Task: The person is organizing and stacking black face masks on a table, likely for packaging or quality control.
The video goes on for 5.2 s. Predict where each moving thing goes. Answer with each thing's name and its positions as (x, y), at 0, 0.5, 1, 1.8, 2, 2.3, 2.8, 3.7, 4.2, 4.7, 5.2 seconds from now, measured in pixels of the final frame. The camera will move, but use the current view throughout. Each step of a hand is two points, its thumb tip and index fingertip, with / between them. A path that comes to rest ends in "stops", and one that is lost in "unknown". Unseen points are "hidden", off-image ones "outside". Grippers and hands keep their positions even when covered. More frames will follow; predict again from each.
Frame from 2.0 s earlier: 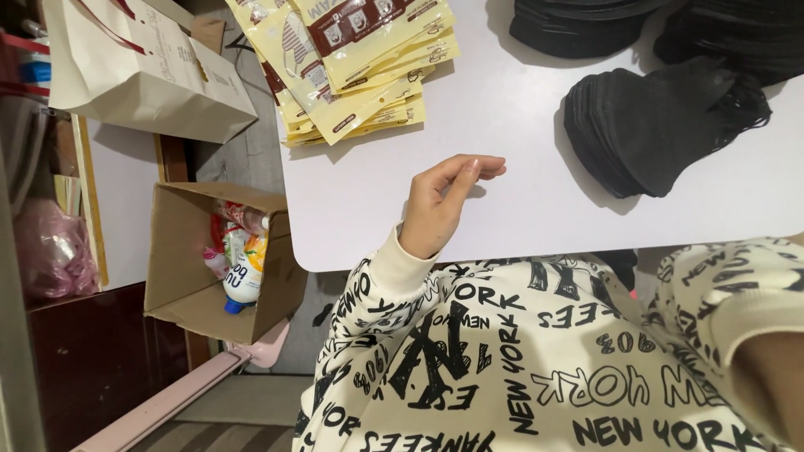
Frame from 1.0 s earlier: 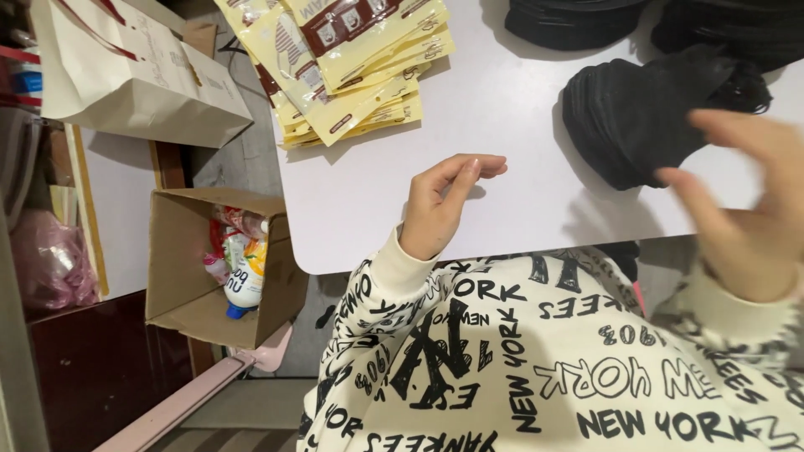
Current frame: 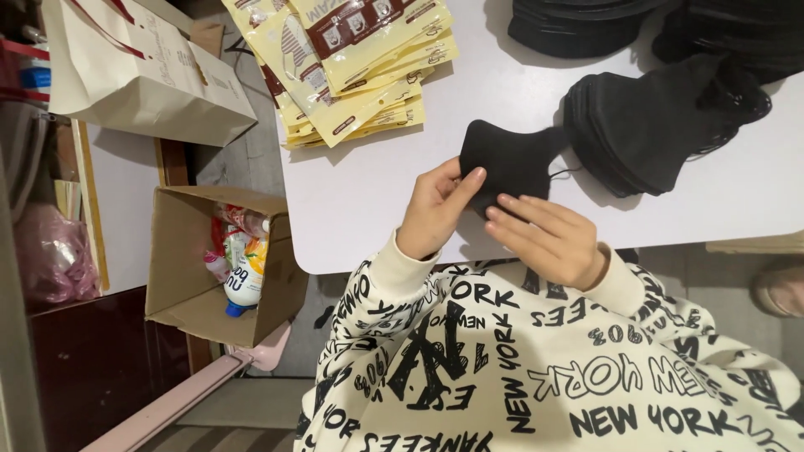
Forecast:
stack of black face masks: (507, 163) (485, 168) (482, 166) (490, 162) (500, 160) (504, 163) (500, 164) (485, 163) (487, 160) stops
black face mask: (653, 128) (653, 128) (661, 116) (510, 158) (508, 159) (508, 163) (502, 164) hidden hidden hidden hidden
black face mask: hidden hidden hidden (645, 126) (645, 126) (645, 126) (645, 126) (668, 108) (520, 171) (498, 160) (494, 158)
left hand: (475, 174)/(483, 171) (463, 163)/(447, 189) (460, 161)/(470, 162) (456, 160)/(472, 144) (456, 164)/(471, 148) (459, 166)/(474, 151) (462, 167)/(476, 151) (456, 157)/(477, 138) (457, 165)/(469, 157) (449, 160)/(464, 143) (446, 157)/(468, 141)
right hand: (503, 235)/(487, 225) (634, 176)/(656, 147) (658, 163)/(664, 144) (504, 217)/(485, 211) (498, 221)/(478, 214) (494, 225)/(478, 220) (497, 239)/(494, 218) (661, 161)/(664, 135) (529, 236)/(531, 212) (497, 216)/(471, 204) (497, 215)/(467, 202)

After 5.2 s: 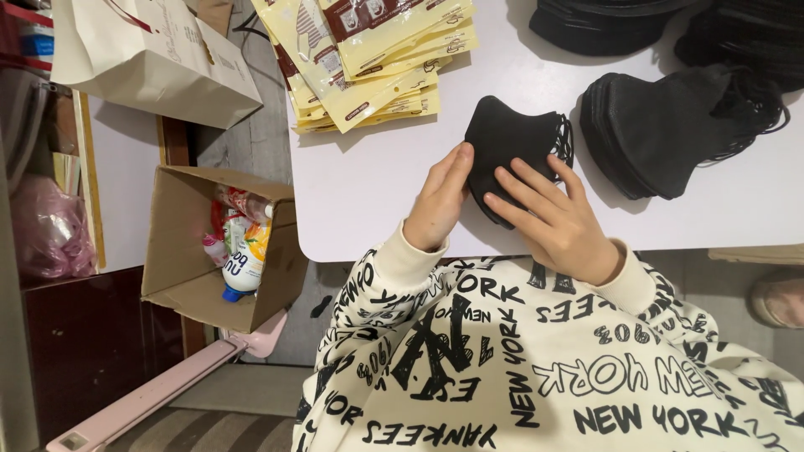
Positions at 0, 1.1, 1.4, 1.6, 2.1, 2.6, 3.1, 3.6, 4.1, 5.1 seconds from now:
black face mask: (670, 129) (670, 129) (682, 122) (698, 128) (519, 170) (516, 163) (516, 161) hidden hidden hidden
black face mask: hidden hidden hidden hidden (663, 128) (663, 128) (663, 128) (663, 128) (670, 127) (514, 158)
left hand: (461, 152)/(482, 137) (476, 155)/(497, 151) (478, 154)/(496, 154) (477, 155)/(498, 148) (471, 149)/(490, 128) (474, 153)/(488, 130) (487, 159)/(499, 133) (472, 151)/(483, 124) stops
right hand: (511, 214)/(482, 199) (645, 183)/(658, 158) (688, 169)/(683, 141) (706, 152)/(729, 137) (512, 212)/(495, 209) (511, 210)/(491, 204) (511, 204)/(492, 202) (611, 191)/(660, 154) (632, 173)/(666, 150) (518, 215)/(510, 199)

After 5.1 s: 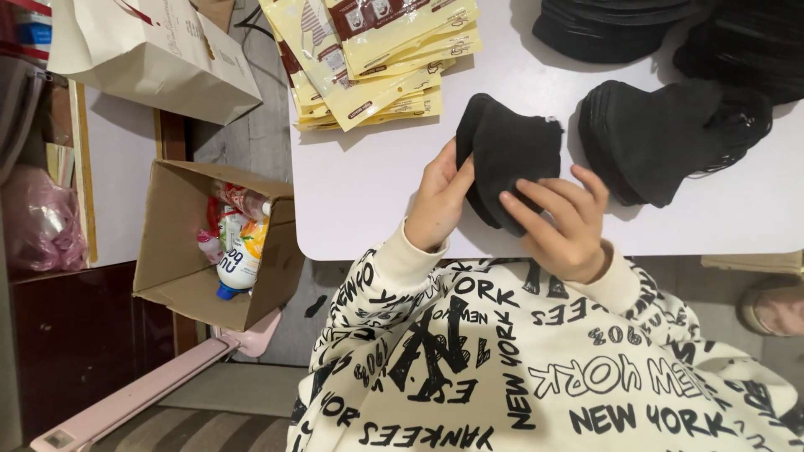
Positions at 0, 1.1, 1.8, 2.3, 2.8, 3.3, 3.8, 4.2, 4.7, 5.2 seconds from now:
black face mask: (661, 138) (661, 138) (661, 138) (669, 135) (674, 133) (681, 130) (535, 184) (522, 162) (513, 161) (509, 161)
left hand: (474, 151)/(484, 122) (472, 151)/(480, 119) (475, 155)/(485, 125) (477, 156)/(486, 125) (477, 157)/(488, 127) (479, 157)/(489, 127) (476, 157)/(485, 126) (455, 154)/(468, 128) (490, 163)/(492, 124) (481, 155)/(484, 120)
right hand: (519, 217)/(511, 201) (508, 214)/(482, 194) (638, 182)/(646, 162) (647, 185)/(663, 161) (664, 172)/(674, 173) (674, 179)/(684, 156) (562, 255)/(546, 230) (524, 212)/(495, 205) (515, 215)/(482, 209) (532, 202)/(504, 196)

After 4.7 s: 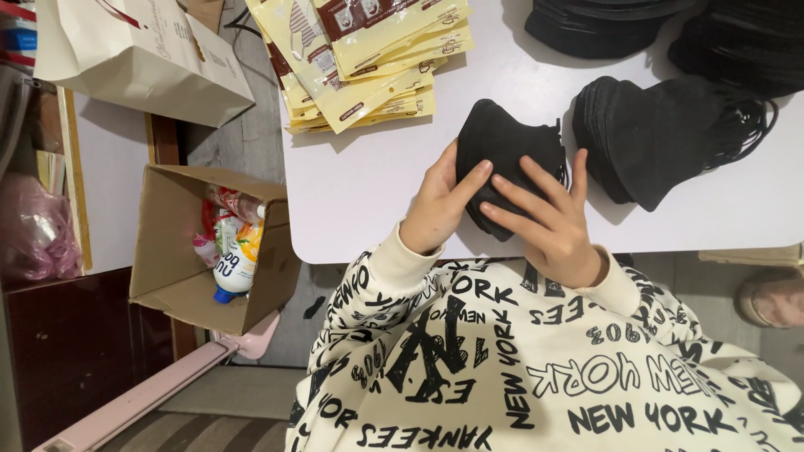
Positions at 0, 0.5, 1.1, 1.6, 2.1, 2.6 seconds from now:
black face mask: (656, 138) (656, 138) (656, 138) (656, 138) (672, 132) (620, 157)
left hand: (485, 162)/(487, 122) (476, 154)/(479, 119) stops
right hand: (510, 214)/(477, 209) (528, 201)/(499, 196) (641, 190)/(661, 158) (646, 188)/(650, 157) (673, 172)/(672, 146) (584, 220)/(593, 199)

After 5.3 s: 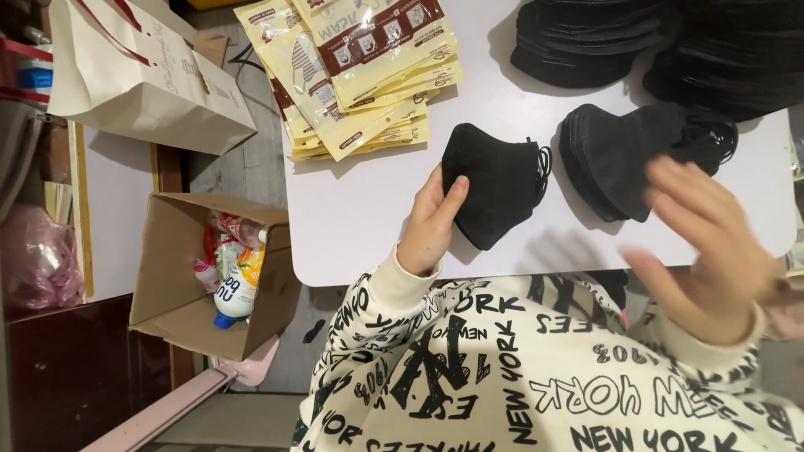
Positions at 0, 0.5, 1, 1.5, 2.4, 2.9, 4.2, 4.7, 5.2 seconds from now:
black face mask: (636, 156) (636, 156) (638, 152) (669, 146) (500, 172) (493, 175) hidden hidden hidden
left hand: (462, 178)/(469, 145) (461, 176)/(468, 143) (462, 176)/(469, 144) (462, 177)/(468, 144) (432, 179)/(439, 154) (428, 180)/(438, 157) (460, 179)/(462, 146) stops
right hand: (628, 271)/(677, 222) (602, 201)/(611, 171) (636, 184)/(630, 163) (664, 161)/(700, 153) (504, 222)/(480, 211) (493, 229)/(471, 219) (606, 200)/(634, 177) (629, 192)/(631, 178) (638, 182)/(652, 190)

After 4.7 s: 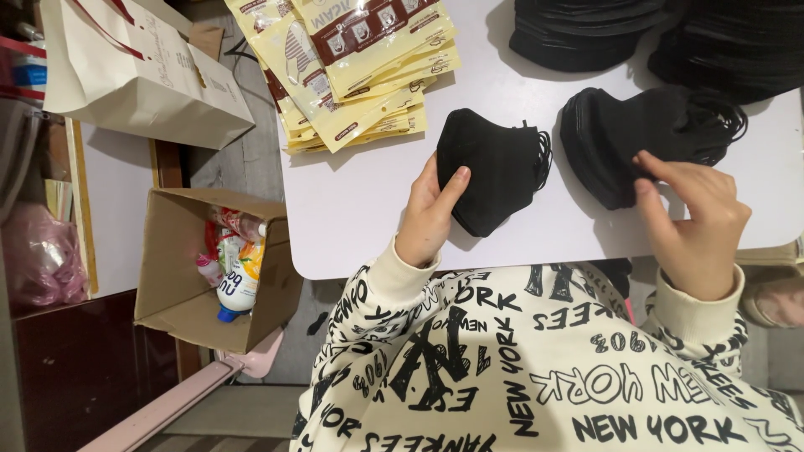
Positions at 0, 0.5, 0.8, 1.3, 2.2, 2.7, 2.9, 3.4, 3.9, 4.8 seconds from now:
black face mask: (641, 138) (651, 134) (654, 135) (648, 140) (499, 164) (494, 166) (492, 167) hidden hidden hidden
black face mask: hidden hidden hidden hidden (633, 141) (633, 141) (633, 141) (633, 141) (633, 141) (580, 174)
left hand: (464, 168)/(465, 134) (462, 167)/(463, 133) (462, 167)/(464, 133) (464, 168)/(465, 134) (428, 176)/(439, 151) (467, 170)/(461, 129) (466, 169)/(461, 130) (468, 170)/(461, 132) (468, 170)/(466, 136) (468, 171)/(466, 137)
right hand: (639, 177)/(641, 163) (648, 167)/(663, 175) (654, 175)/(666, 175) (652, 177)/(667, 152) (497, 223)/(474, 217) (499, 223)/(473, 219) (494, 223)/(471, 218) (526, 232)/(524, 219) (616, 197)/(642, 168) (543, 252)/(584, 218)

